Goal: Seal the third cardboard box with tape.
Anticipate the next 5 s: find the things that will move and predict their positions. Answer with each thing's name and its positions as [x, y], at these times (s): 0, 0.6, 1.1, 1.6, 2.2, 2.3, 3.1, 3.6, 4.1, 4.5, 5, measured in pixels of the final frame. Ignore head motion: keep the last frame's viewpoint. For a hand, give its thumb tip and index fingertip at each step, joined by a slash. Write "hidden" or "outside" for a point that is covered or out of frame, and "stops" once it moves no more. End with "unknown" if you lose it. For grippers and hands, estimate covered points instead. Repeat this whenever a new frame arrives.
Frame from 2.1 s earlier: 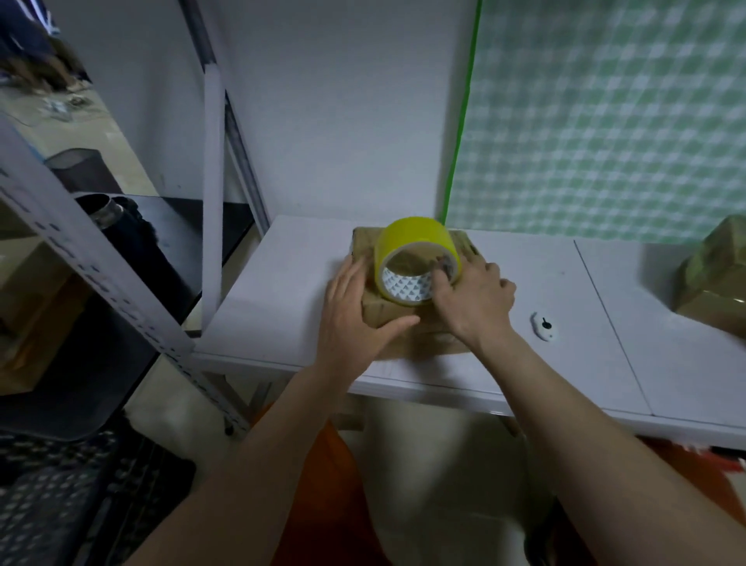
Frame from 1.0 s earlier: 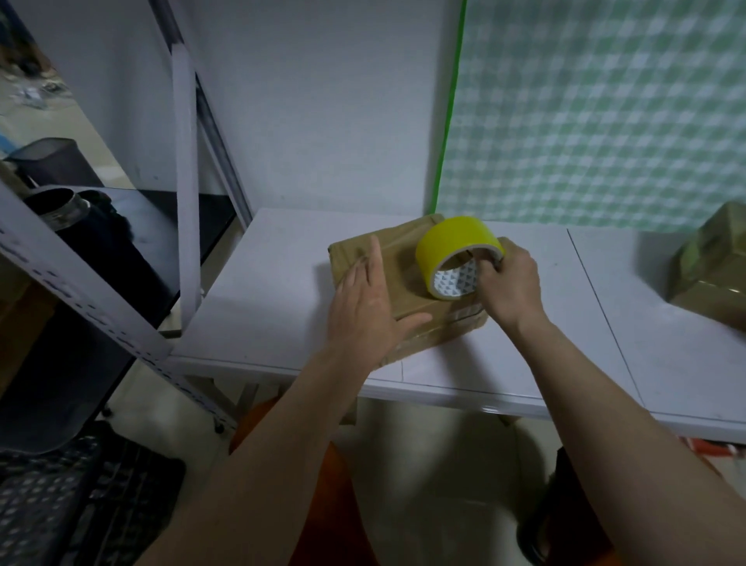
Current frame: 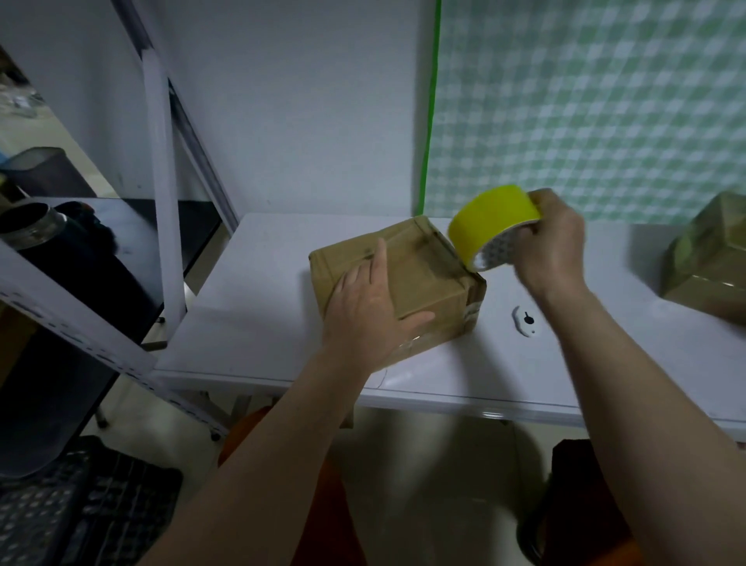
brown cardboard box with white labels, marked 85: [399, 289] [398, 285] [394, 287] [395, 274] [440, 272] [437, 271] [439, 267] [439, 265] [439, 265] [414, 261] [437, 284]
yellow tape roll: [494, 228] [501, 248] [504, 259] [493, 216] [508, 202] [494, 200] [550, 204] [545, 204] [561, 229] [510, 242] [479, 209]
left hand: [435, 310]/[377, 232] [438, 309]/[381, 236] [433, 319]/[389, 248] [423, 307]/[381, 240] [434, 275]/[396, 216] [439, 275]/[391, 215] [465, 256]/[415, 179] [499, 254]/[475, 185] [492, 255]/[470, 200] [459, 243]/[435, 193] [413, 275]/[395, 228]
right hand: [529, 233]/[516, 216] [541, 236]/[527, 220] [503, 267]/[502, 267] [480, 236]/[467, 248] [544, 190]/[526, 198] [530, 194]/[518, 193] [583, 197]/[574, 195] [542, 214]/[531, 223] [554, 239]/[555, 238] [490, 263]/[482, 262] [493, 232]/[483, 220]

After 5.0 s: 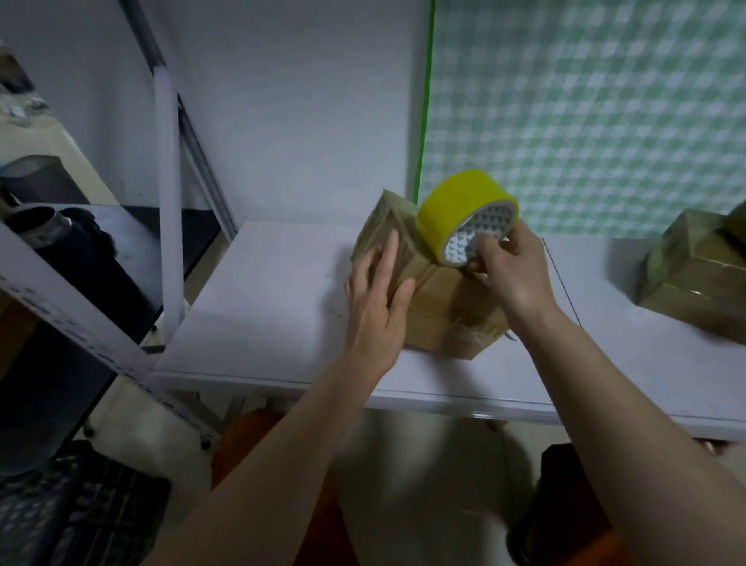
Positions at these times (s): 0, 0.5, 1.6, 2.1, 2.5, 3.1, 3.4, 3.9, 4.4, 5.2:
brown cardboard box with white labels, marked 85: [429, 286] [404, 309] [405, 300] [404, 296] [411, 296] [408, 301] [409, 301] [409, 300] [384, 295] [361, 258]
yellow tape roll: [467, 218] [367, 284] [463, 262] [460, 262] [494, 259] [485, 269] [516, 283] [509, 299] [489, 302] [428, 337]
left hand: [408, 277]/[391, 234] [388, 329]/[341, 278] [418, 322]/[374, 261] [451, 315]/[395, 246] [448, 318]/[397, 251] [476, 319]/[431, 252] [478, 321]/[435, 255] [483, 324]/[467, 266] [464, 316]/[457, 266] [374, 300]/[399, 269]
right hand: [480, 239]/[471, 228] [385, 281]/[388, 280] [489, 256]/[483, 245] [473, 265]/[474, 279] [525, 255]/[512, 245] [507, 268]/[503, 265] [543, 282]/[534, 277] [522, 306]/[517, 297] [512, 326]/[504, 278] [432, 354]/[427, 303]

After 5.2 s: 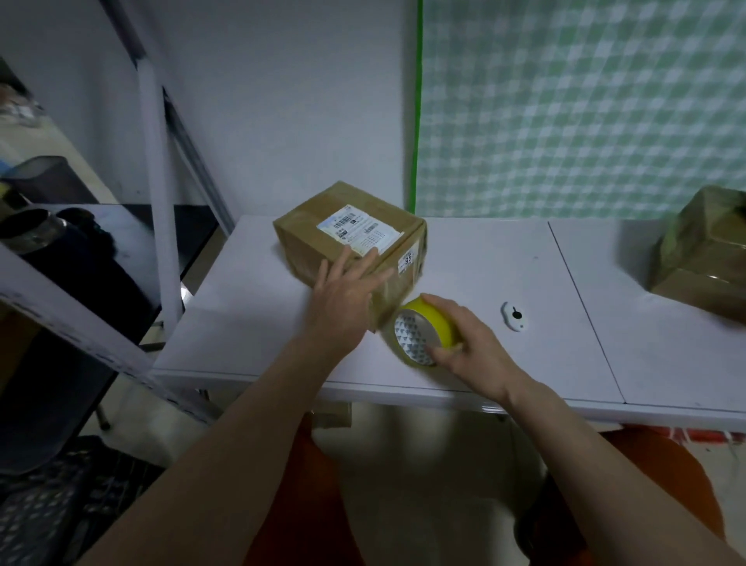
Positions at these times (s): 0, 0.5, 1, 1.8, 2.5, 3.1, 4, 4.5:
brown cardboard box with white labels, marked 85: [351, 251] [373, 244] stops
yellow tape roll: [423, 331] [401, 338] [406, 335] [411, 338] [406, 343] [393, 351] [430, 353] [529, 361]
small white oval cutter: [513, 315] [513, 315] [488, 308] [448, 296] [384, 291] [438, 300] hidden hidden
left hand: [367, 294]/[393, 261] [352, 285]/[382, 266] [394, 313]/[366, 287] [397, 308]/[381, 295] [392, 302]/[387, 297] [388, 309]/[379, 302] [433, 310]/[431, 289] [533, 299]/[551, 315]
right hand: [427, 349]/[421, 296] [384, 351]/[392, 302] [495, 305]/[508, 294] [448, 301]/[436, 299] [383, 291]/[392, 295] [432, 303]/[437, 303] [443, 312]/[444, 315] [560, 324]/[562, 317]

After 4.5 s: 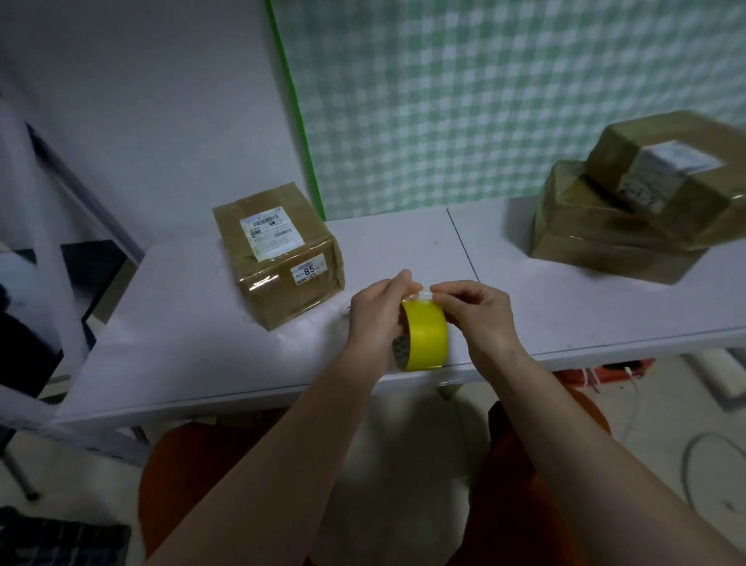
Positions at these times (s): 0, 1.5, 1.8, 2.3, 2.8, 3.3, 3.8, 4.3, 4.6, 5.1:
brown cardboard box with white labels, marked 85: [279, 253] [279, 253] [279, 253] [279, 253] [279, 253] [279, 253] [280, 250] [304, 213] [410, 156] [704, 64]
yellow tape roll: [421, 335] [423, 294] [427, 294] [437, 295] [446, 297] stops
left hand: [408, 278]/[423, 290] [471, 293]/[479, 264] [480, 293]/[475, 268] [476, 295]/[481, 272] [437, 304]/[446, 276] [278, 314]/[252, 281] [269, 292]/[254, 284] [301, 259]/[265, 240] [401, 217]/[361, 188] [663, 142]/[617, 105]
right hand: [434, 297]/[432, 290] [502, 296]/[494, 290] [500, 298]/[494, 291] [495, 306]/[480, 291] [498, 296]/[492, 280] [347, 292]/[355, 267] [316, 273]/[337, 250] [339, 243]/[356, 215] [449, 203]/[476, 171] outside

